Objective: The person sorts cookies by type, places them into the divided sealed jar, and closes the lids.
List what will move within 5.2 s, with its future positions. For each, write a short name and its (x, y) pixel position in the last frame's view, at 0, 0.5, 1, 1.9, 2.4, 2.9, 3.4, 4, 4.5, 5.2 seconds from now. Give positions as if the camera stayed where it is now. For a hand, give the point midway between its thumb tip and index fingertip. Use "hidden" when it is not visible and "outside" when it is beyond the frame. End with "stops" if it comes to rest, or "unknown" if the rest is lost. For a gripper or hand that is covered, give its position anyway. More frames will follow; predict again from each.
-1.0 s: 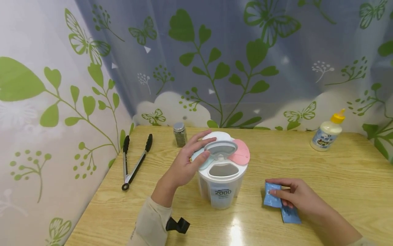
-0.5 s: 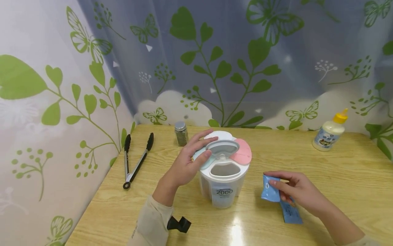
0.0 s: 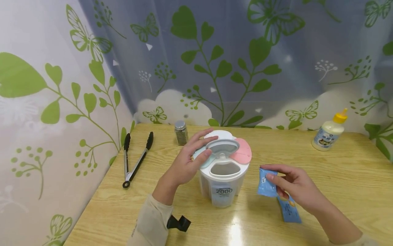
blue cookie packet: (267, 182) (260, 173) (244, 160) (231, 161) (223, 173) stops
blue cookie packet with orange print: (290, 210) (290, 210) (290, 210) (290, 210) (290, 210) (290, 210) (290, 210) (287, 208) (288, 206) (285, 204)
right hand: (262, 170) (258, 161) (244, 149) (233, 155) (238, 157) (255, 172) (269, 187) (278, 199) (279, 200) (276, 193)

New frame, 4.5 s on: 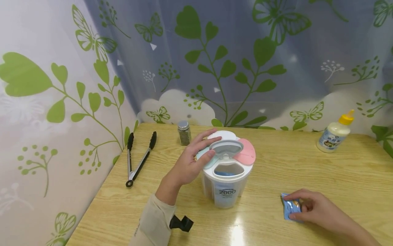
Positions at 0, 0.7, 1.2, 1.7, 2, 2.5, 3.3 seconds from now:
blue cookie packet with orange print: (292, 208) (289, 206) (279, 197) (273, 187) (268, 177) (249, 158) (227, 172)
right hand: (283, 202) (280, 195) (272, 187) (266, 176) (262, 165) (246, 149) (242, 149)

